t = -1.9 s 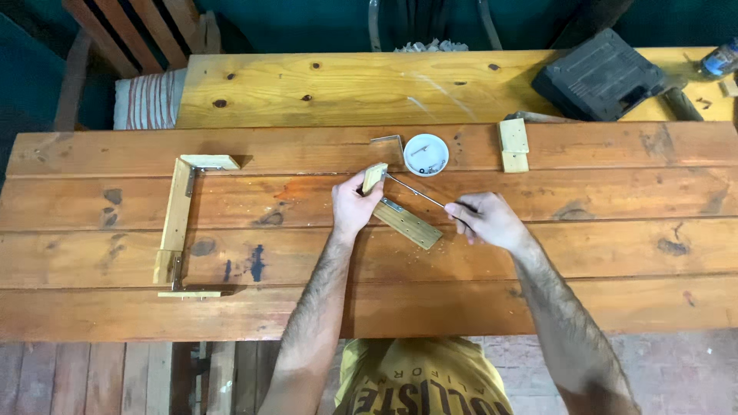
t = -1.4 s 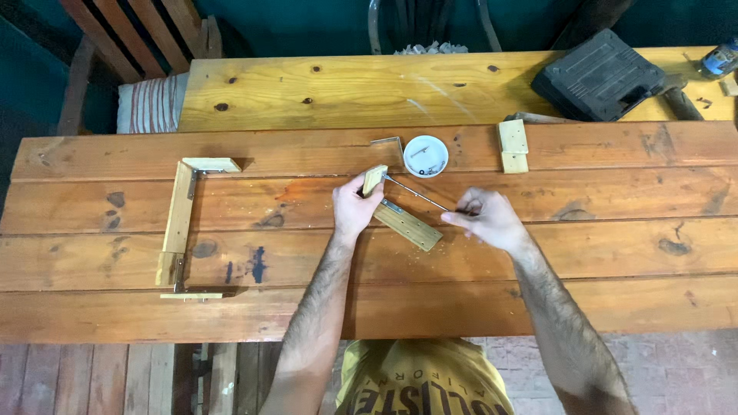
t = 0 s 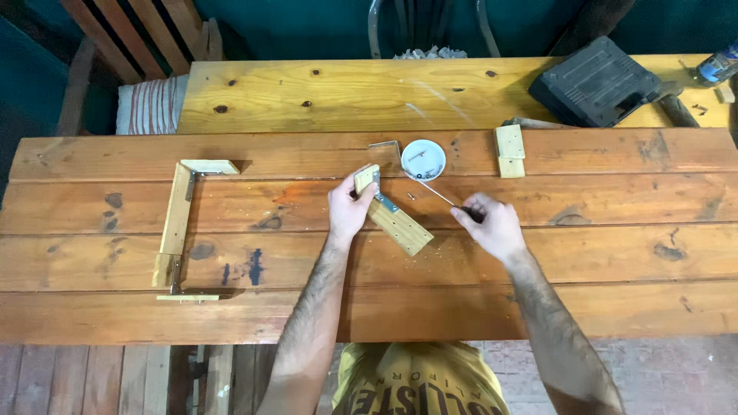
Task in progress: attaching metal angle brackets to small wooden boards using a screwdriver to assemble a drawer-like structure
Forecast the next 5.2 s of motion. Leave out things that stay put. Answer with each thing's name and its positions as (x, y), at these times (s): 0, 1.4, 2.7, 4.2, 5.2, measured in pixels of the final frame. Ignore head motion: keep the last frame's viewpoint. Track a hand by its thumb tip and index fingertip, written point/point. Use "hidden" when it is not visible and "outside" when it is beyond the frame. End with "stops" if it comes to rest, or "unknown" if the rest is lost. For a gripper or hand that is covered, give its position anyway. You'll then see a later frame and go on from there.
L-shaped wooden board assembly with bracket: (391, 217) (377, 213) (392, 224) (386, 221) (384, 223)
small screw: (412, 196) (395, 199) (380, 202) stops
left hand: (374, 185)/(370, 165) (373, 186)/(364, 169) (381, 193)/(374, 174) (385, 196)/(379, 177) (385, 199)/(381, 179)
right hand: (456, 213)/(465, 209) (399, 201)/(396, 188) (382, 203)/(387, 199) (383, 206)/(379, 203) (383, 208)/(381, 204)

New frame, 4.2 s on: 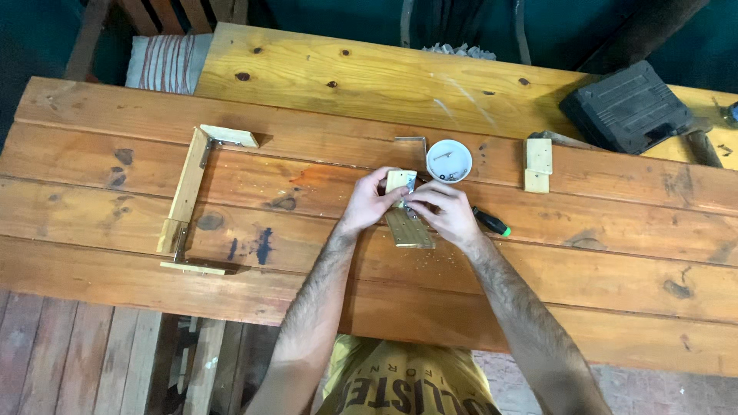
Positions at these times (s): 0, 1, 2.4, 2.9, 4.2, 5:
L-shaped wooden board assembly with bracket: (406, 217) (403, 218) (405, 224) (404, 222) (401, 219) (403, 200)
left hand: (408, 191)/(405, 171) (408, 194)/(406, 174) (410, 190)/(409, 173) (410, 190)/(407, 172) (408, 189)/(405, 177) (384, 167)/(375, 158)
right hand: (409, 202)/(406, 199) (408, 203)/(407, 200) (407, 202)/(410, 197) (407, 200)/(407, 196) (408, 199)/(409, 196) (486, 214)/(489, 206)

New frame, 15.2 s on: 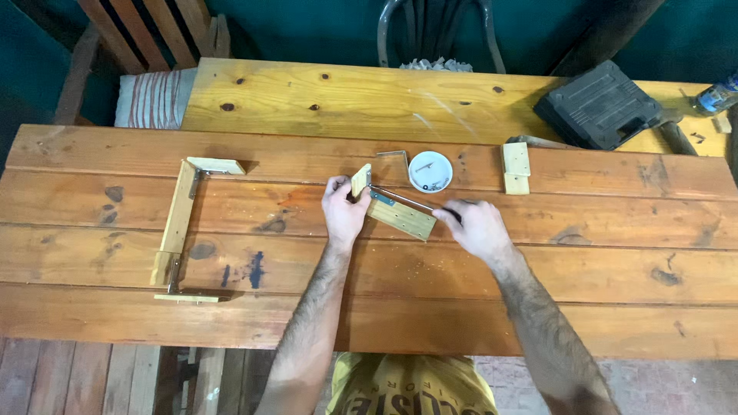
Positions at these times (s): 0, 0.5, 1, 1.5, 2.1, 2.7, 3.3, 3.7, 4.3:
L-shaped wooden board assembly with bracket: (391, 211) (391, 212) (392, 212) (391, 211) (390, 211) (391, 210) (391, 210) (385, 220) (384, 237)
black and green screwdriver: (436, 210) (436, 211) (436, 213) (435, 209) (435, 212) (434, 211) (453, 214) (453, 217) (468, 224)
left hand: (366, 190)/(359, 185) (366, 192)/(359, 183) (366, 190)/(362, 184) (366, 189)/(362, 184) (367, 190)/(363, 184) (367, 190)/(363, 184) (367, 187)/(359, 175) (368, 190)/(364, 180) (395, 209)/(393, 187)
right hand: (438, 214)/(445, 216) (437, 214)/(447, 220) (438, 215)/(443, 218) (439, 211)/(445, 218) (434, 220)/(444, 215) (435, 215)/(446, 223) (454, 221)/(463, 215) (456, 226)/(468, 216) (405, 210)/(399, 181)

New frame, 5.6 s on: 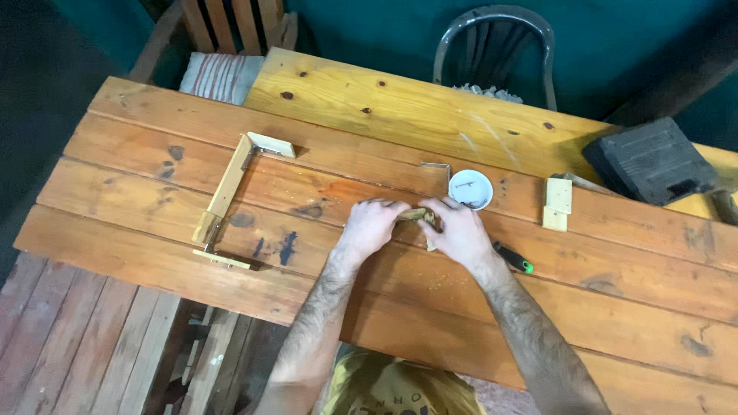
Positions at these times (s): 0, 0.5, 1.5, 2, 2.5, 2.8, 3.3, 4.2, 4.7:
L-shaped wooden board assembly with bracket: (415, 217) (394, 200) (330, 169) (329, 169) (329, 165) (342, 166) stops
metal angle bracket: (445, 167) (445, 167) (445, 167) (445, 167) (445, 167) (445, 167) (445, 167) (440, 177) (474, 229)
left hand: (396, 217)/(406, 213) (380, 210)/(385, 204) (350, 216)/(345, 208) (353, 211)/(350, 207) (350, 210)/(346, 204) (374, 216)/(374, 212) (440, 198)/(448, 184) (419, 182)/(423, 181) (453, 231)/(458, 230)
right hand: (422, 224)/(420, 205) (415, 205)/(414, 201) (353, 174)/(356, 172) (352, 171)/(356, 169) (362, 166)/(366, 167) (392, 182)/(393, 182) (477, 227)/(482, 229) (543, 236)/(562, 227) (538, 218)/(563, 203)

